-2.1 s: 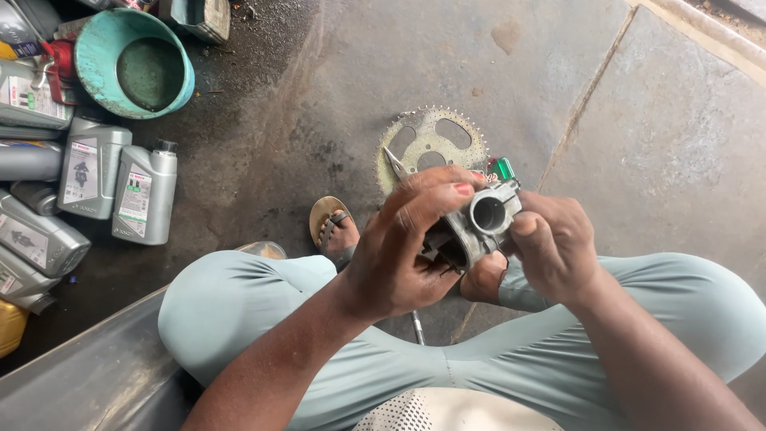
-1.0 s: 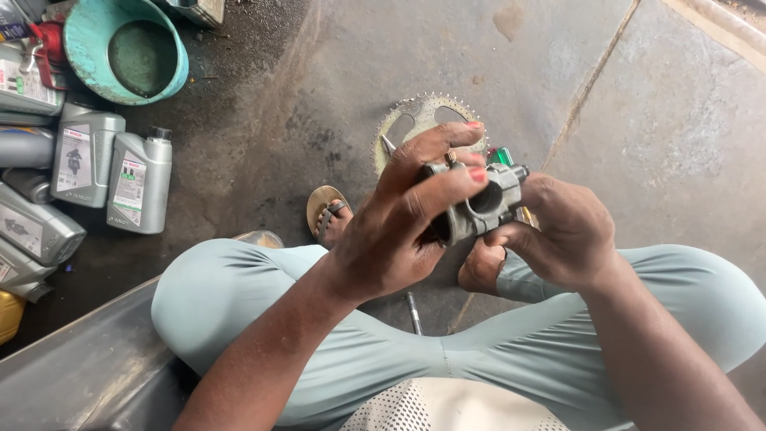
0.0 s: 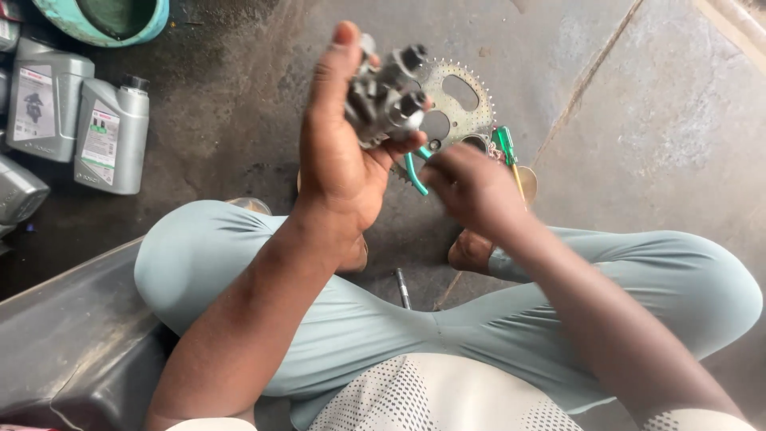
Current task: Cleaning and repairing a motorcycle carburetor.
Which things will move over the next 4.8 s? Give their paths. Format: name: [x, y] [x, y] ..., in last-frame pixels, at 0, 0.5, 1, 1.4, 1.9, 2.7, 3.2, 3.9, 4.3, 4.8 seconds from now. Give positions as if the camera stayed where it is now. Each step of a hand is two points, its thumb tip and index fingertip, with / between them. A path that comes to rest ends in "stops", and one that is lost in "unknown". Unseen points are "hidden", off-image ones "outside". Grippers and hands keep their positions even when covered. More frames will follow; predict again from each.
grey metal carburetor body: [385, 96] [405, 114] [367, 88] [364, 99] [406, 115] [401, 110] [417, 117] [437, 131] [440, 122] [361, 97]
teal-handled long-nose pliers: [413, 162] [419, 183] [486, 133] [471, 130] [450, 146] [445, 148] [444, 162] [469, 181] [468, 174] [536, 126]
left hand: [357, 42]/[390, 50] [369, 56]/[413, 69] [306, 32]/[362, 48] [312, 49]/[359, 62] [351, 65]/[396, 67] [350, 56]/[393, 64] [399, 52]/[405, 70] [387, 89]/[425, 101] [395, 59]/[431, 76] [283, 28]/[362, 46]
right hand: [424, 179]/[430, 165] [423, 193]/[426, 155] [472, 210]/[482, 186] [489, 157]/[469, 133] [469, 176]/[452, 147] [446, 175]/[437, 128] [457, 181]/[443, 173] [466, 208]/[465, 182] [439, 200]/[460, 152] [483, 169]/[478, 156]

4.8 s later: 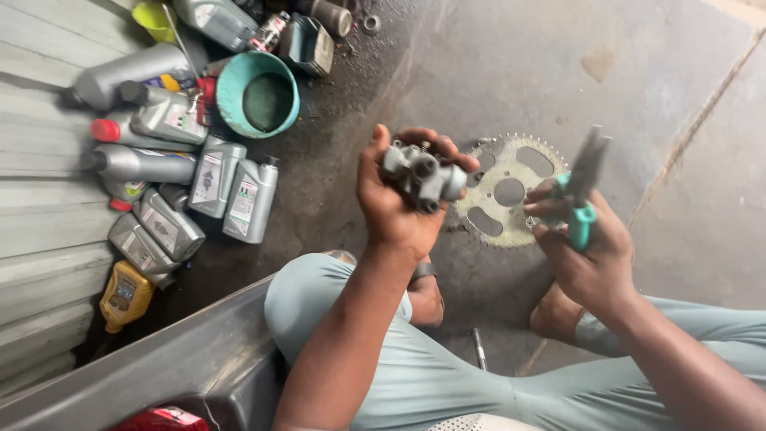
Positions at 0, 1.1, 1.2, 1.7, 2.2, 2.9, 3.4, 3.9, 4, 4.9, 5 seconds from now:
grey metal carburetor body: [421, 176] [424, 195] [423, 196] [419, 192] [419, 183] [437, 186] [442, 186] [438, 186] [437, 185] stops
teal-handled long-nose pliers: [579, 194] [460, 293] [459, 293] [461, 284] [467, 285] [464, 273] [466, 273] [463, 272] [462, 269] [468, 262] [472, 262]
left hand: [370, 133]/[423, 143] [379, 156]/[429, 166] [380, 157]/[431, 162] [378, 154]/[425, 160] [378, 143]/[422, 151] [399, 144]/[446, 155] [403, 144]/[452, 154] stops
right hand: [532, 230]/[525, 219] [481, 363]/[453, 356] [478, 360]/[461, 359] [472, 331]/[480, 339] [505, 352]/[455, 342] [492, 339]/[467, 339] [495, 340]/[473, 341] [488, 338]/[474, 338] [484, 334]/[473, 336] [500, 328]/[495, 330] [506, 326]/[503, 329]

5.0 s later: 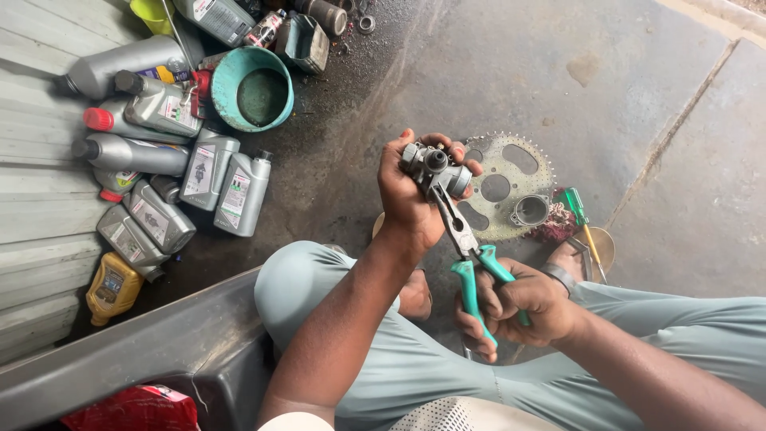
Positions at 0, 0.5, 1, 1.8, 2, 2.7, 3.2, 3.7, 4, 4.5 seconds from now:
grey metal carburetor body: [436, 169] [429, 161] [423, 160] [440, 170] [446, 173] [427, 143] [445, 144] stops
teal-handled long-nose pliers: [469, 250] [485, 245] [524, 244] [504, 208] [517, 209] [538, 158] [463, 211] [472, 214] stops
left hand: [405, 134]/[446, 145] [401, 121]/[441, 136] [385, 123]/[422, 128] [407, 130]/[443, 141] [414, 129]/[450, 142] [386, 119]/[424, 123] [401, 123]/[424, 106] [409, 124]/[431, 113] stops
right hand: [502, 311]/[500, 314] [527, 296]/[535, 301] [514, 276]/[504, 268] [522, 218]/[525, 208] [561, 200]/[564, 190] [532, 192]/[547, 178] [467, 238]/[475, 210] [520, 196]/[527, 194] [521, 203]/[524, 201] [519, 199]/[519, 199]

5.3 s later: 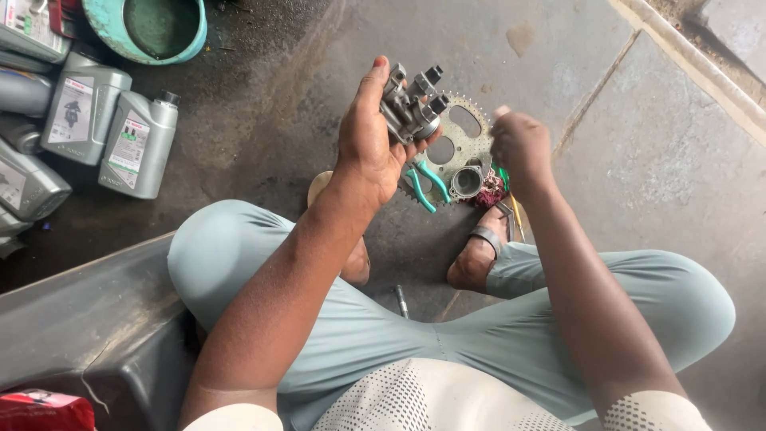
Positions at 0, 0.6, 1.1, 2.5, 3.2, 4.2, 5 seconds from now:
grey metal carburetor body: [412, 104] [414, 107] [456, 109] [460, 127] [482, 133] [522, 177] [488, 147]
grey metal carburetor float bowl: [468, 181] [523, 139] [605, 127] [567, 133] [534, 153] [627, 113] [619, 163]
left hand: [378, 68]/[408, 81] [370, 67]/[408, 83] [416, 84]/[458, 92] [458, 114]/[447, 99] [468, 132]/[459, 100] [515, 203]/[493, 134] [488, 202]/[473, 113]
right hand: [487, 134]/[486, 135] [519, 143]/[519, 127] [582, 147]/[567, 123] [620, 120]/[542, 139] [571, 141]/[530, 129] [633, 130]/[588, 102] [645, 194]/[585, 166]

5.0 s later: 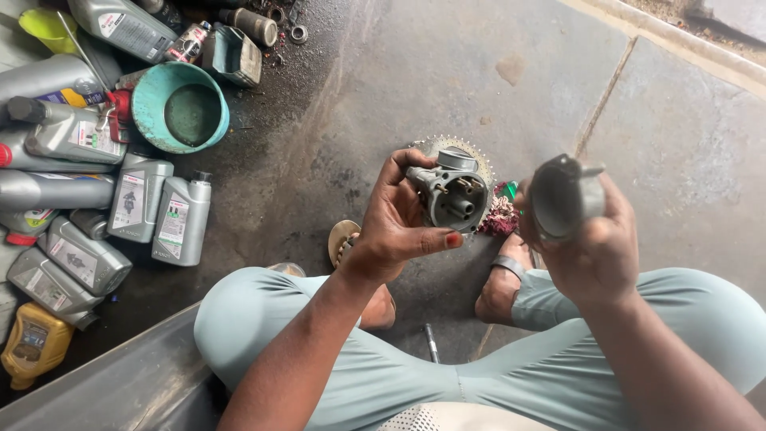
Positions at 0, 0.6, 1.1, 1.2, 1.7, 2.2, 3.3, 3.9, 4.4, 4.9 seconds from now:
grey metal carburetor body: [450, 192] [410, 177] [440, 197] [441, 198] [459, 236] [454, 235] [430, 203] [421, 223] [432, 205] [443, 202]
grey metal carburetor float bowl: [565, 198] [529, 187] [491, 202] [494, 204] [504, 239] [497, 241] [444, 202] [437, 248] [436, 226] [445, 221]
small metal screw: hidden hidden hidden hidden hidden hidden hidden [503, 202] [507, 193] [510, 184]
left hand: [455, 242]/[434, 162] [452, 206]/[391, 164] [471, 244]/[422, 178] [471, 247]/[424, 181] [475, 265]/[441, 248] [476, 279]/[435, 245] [436, 238]/[417, 161] [448, 268]/[421, 195] [438, 244]/[432, 178] [449, 239]/[439, 177]
right hand: [602, 222]/[554, 194] [537, 216]/[519, 177] [487, 238]/[494, 170] [486, 241]/[494, 174] [494, 271]/[495, 198] [495, 283]/[494, 203] [473, 219]/[461, 184] [509, 207]/[505, 176] [522, 183]/[505, 169] [523, 186]/[506, 167]

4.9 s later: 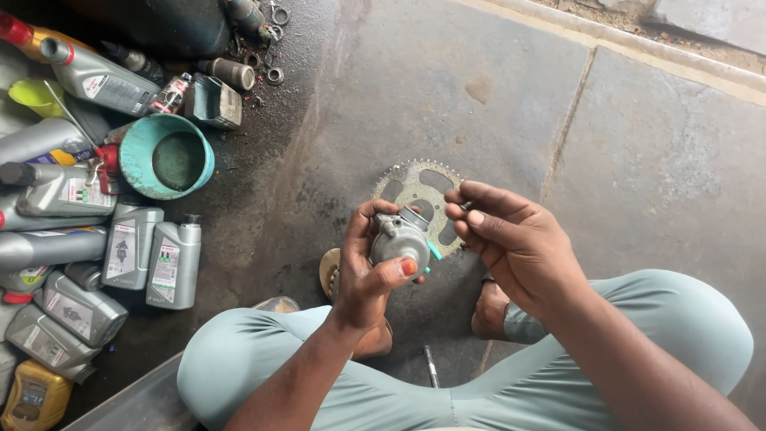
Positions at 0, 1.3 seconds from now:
grey metal carburetor body: [400, 231] [408, 249]
grey metal carburetor float bowl: [403, 249] [424, 264]
small metal screw: [467, 206] [444, 248]
left hand: [406, 268]/[396, 206] [439, 287]/[411, 222]
right hand: [479, 208]/[463, 190] [457, 250]/[454, 240]

